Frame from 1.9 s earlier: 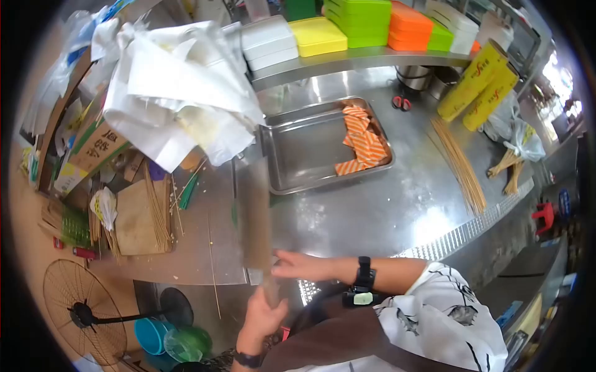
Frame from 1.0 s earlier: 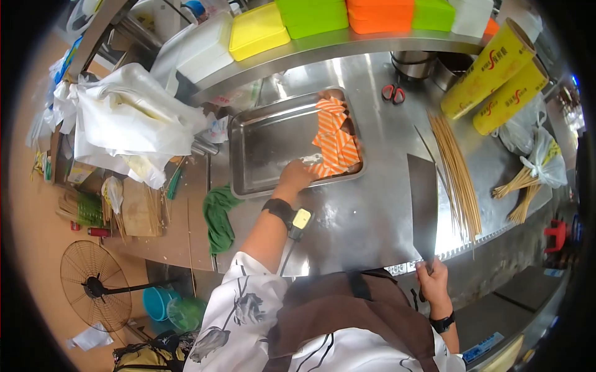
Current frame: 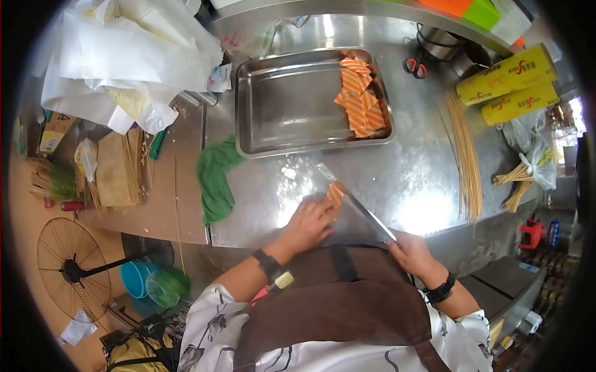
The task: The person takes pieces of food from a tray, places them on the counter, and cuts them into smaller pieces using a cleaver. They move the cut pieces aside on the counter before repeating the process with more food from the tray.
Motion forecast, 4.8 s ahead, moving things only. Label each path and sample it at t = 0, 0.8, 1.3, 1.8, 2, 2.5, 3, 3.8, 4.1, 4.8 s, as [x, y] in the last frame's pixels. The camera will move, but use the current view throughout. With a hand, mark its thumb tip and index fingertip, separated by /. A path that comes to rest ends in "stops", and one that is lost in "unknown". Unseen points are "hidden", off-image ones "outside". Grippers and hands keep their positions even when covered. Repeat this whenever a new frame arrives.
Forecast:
steel cleaver: [361, 208] [357, 213] [351, 214] [347, 213] [347, 212] [347, 214] [346, 213] [346, 211] [341, 209] [346, 219]
left hand: [330, 227]/[336, 216] [322, 220]/[327, 215] [320, 218]/[326, 212] [318, 218]/[322, 214] [318, 218]/[322, 214] [321, 218]/[326, 211] [314, 218]/[319, 210] [320, 218]/[324, 212] [323, 217]/[326, 211] [326, 215]/[330, 209]
right hand: [389, 242]/[385, 228] [382, 248]/[380, 235] [377, 250]/[374, 238] [374, 249]/[373, 236] [374, 249]/[373, 236] [373, 249]/[372, 236] [373, 248]/[372, 236] [374, 246]/[372, 234] [370, 241]/[368, 230] [370, 251]/[368, 242]

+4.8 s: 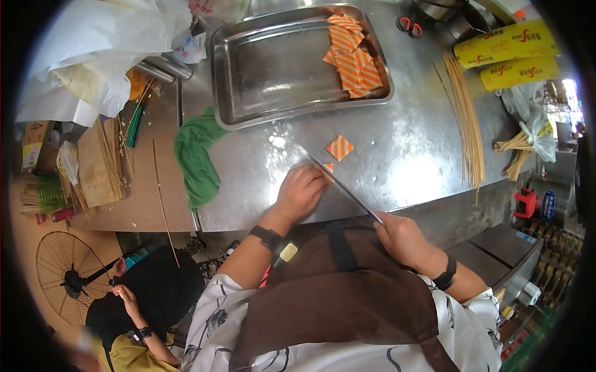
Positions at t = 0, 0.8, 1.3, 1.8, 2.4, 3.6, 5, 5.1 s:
steel cleaver: [346, 190] [340, 188] [334, 180] [366, 164] [368, 181] [370, 178] [382, 158] [384, 158]
orange-and-white striped food slice: [328, 168] [326, 170] [322, 166] [341, 150] [346, 149] hidden [302, 154] [297, 155]
left hand: [323, 186]/[327, 180] [323, 186]/[326, 180] [321, 188]/[324, 181] [331, 165]/[339, 153] [341, 169]/[347, 163] unknown
right hand: [377, 225]/[373, 214] [375, 226]/[372, 213] [366, 217]/[365, 206] [390, 213]/[386, 202] [395, 221]/[393, 211] [395, 217]/[392, 206] [406, 216]/[405, 221] [409, 217]/[408, 222]

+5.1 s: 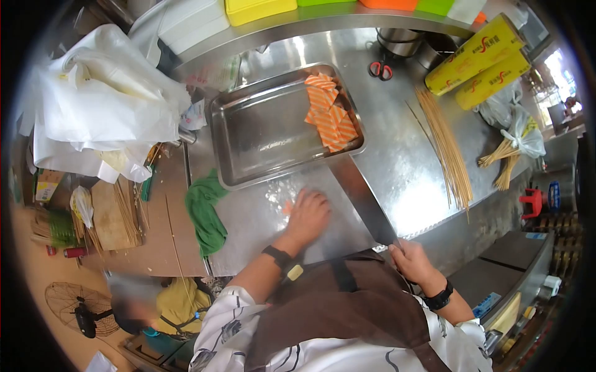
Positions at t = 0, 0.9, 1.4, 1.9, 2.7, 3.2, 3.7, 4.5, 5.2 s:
steel cleaver: [363, 201] [393, 212] [372, 208] [359, 223] [358, 222] [359, 226] [353, 227] [352, 229] [372, 212]
orange-and-white striped food slice: [289, 207] [274, 206] [266, 205] stops
orange-and-white striped food slice: hidden [343, 122] [351, 205] [339, 205] [341, 201] [340, 204] [334, 205] [338, 200] [360, 193]
left hand: [328, 215]/[329, 208] [333, 140]/[313, 122] [333, 213]/[327, 193] [320, 227]/[329, 218] [322, 218]/[329, 212] [331, 222]/[332, 216] [333, 218]/[333, 215] [333, 218]/[334, 213] [340, 202]/[345, 192]
right hand: [391, 249]/[392, 253] [409, 257]/[407, 258] [398, 251]/[396, 252] [384, 254]/[384, 250] [380, 251]/[381, 248] [384, 260]/[383, 258] [379, 263]/[378, 262] [376, 259]/[375, 257] [393, 258]/[393, 261]

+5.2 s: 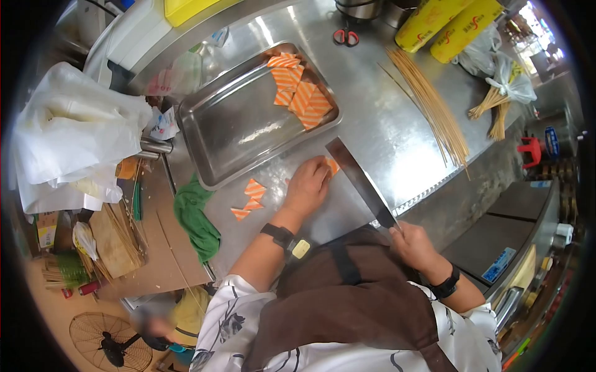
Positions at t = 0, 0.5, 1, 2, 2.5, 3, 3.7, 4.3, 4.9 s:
steel cleaver: [361, 184] [362, 191] [358, 189] [371, 177] [379, 174] [387, 178] [378, 171] [361, 199] [358, 198]
orange-and-white striped food slice: [332, 166] [337, 164] [332, 161] [277, 186] stops
orange-and-white striped food slice: [302, 98] [302, 98] [302, 98] [302, 98] [302, 98] [303, 96] [329, 174] stops
left hand: [326, 180]/[328, 169] [331, 181]/[333, 174] [332, 180]/[332, 173] [341, 180]/[341, 168] [306, 174]/[305, 159] [307, 109]/[293, 100] [327, 190]/[318, 175] [318, 200]/[322, 191] [319, 198]/[321, 190]
right hand: [392, 230]/[393, 234] [392, 227]/[392, 226] [388, 226]/[389, 226] [399, 229]/[399, 234] [400, 224]/[403, 231] [406, 223]/[411, 231] [406, 223]/[405, 225] [389, 228]/[387, 223] [385, 226]/[387, 225]

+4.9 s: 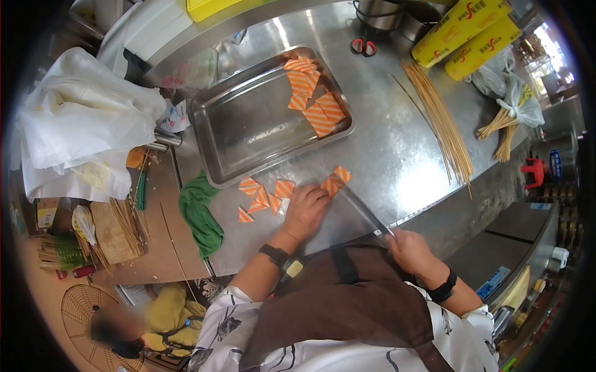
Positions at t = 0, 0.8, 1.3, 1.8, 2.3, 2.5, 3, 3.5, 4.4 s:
steel cleaver: [363, 208] [357, 210] [353, 209] [370, 190] [378, 197] [376, 198] [369, 193] [385, 176] [397, 184]
orange-and-white striped food slice: [335, 181] [336, 190] [335, 189] [342, 172] [352, 173] [355, 175] [353, 172] [355, 178] hidden
left hand: [325, 205]/[328, 197] [328, 205]/[333, 198] [333, 203]/[333, 198] [330, 187]/[334, 178] [348, 186]/[353, 180] [348, 186]/[353, 180] [348, 184]/[352, 179] [358, 193]/[359, 179] [319, 127]/[312, 105]
right hand: [387, 238]/[389, 237] [388, 244]/[387, 243] [384, 240]/[385, 242] [397, 236]/[398, 240] [403, 238]/[403, 239] [403, 235]/[403, 236] [396, 229]/[399, 232] [407, 227]/[406, 237] [414, 230]/[417, 241]

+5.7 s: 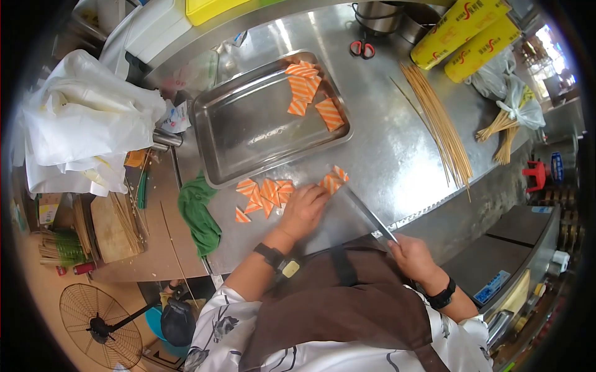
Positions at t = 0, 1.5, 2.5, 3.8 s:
steel cleaver: [365, 208] [353, 213] [374, 196] [373, 192]
orange-and-white striped food slice: [334, 180] [336, 182] [346, 174] [344, 171]
left hand: [321, 205]/[327, 195] [330, 203]/[330, 198] [339, 185]/[342, 177] [345, 190]/[347, 180]
right hand: [390, 242]/[391, 245] [382, 251]/[384, 251] [397, 245]/[396, 247] [397, 239]/[399, 246]

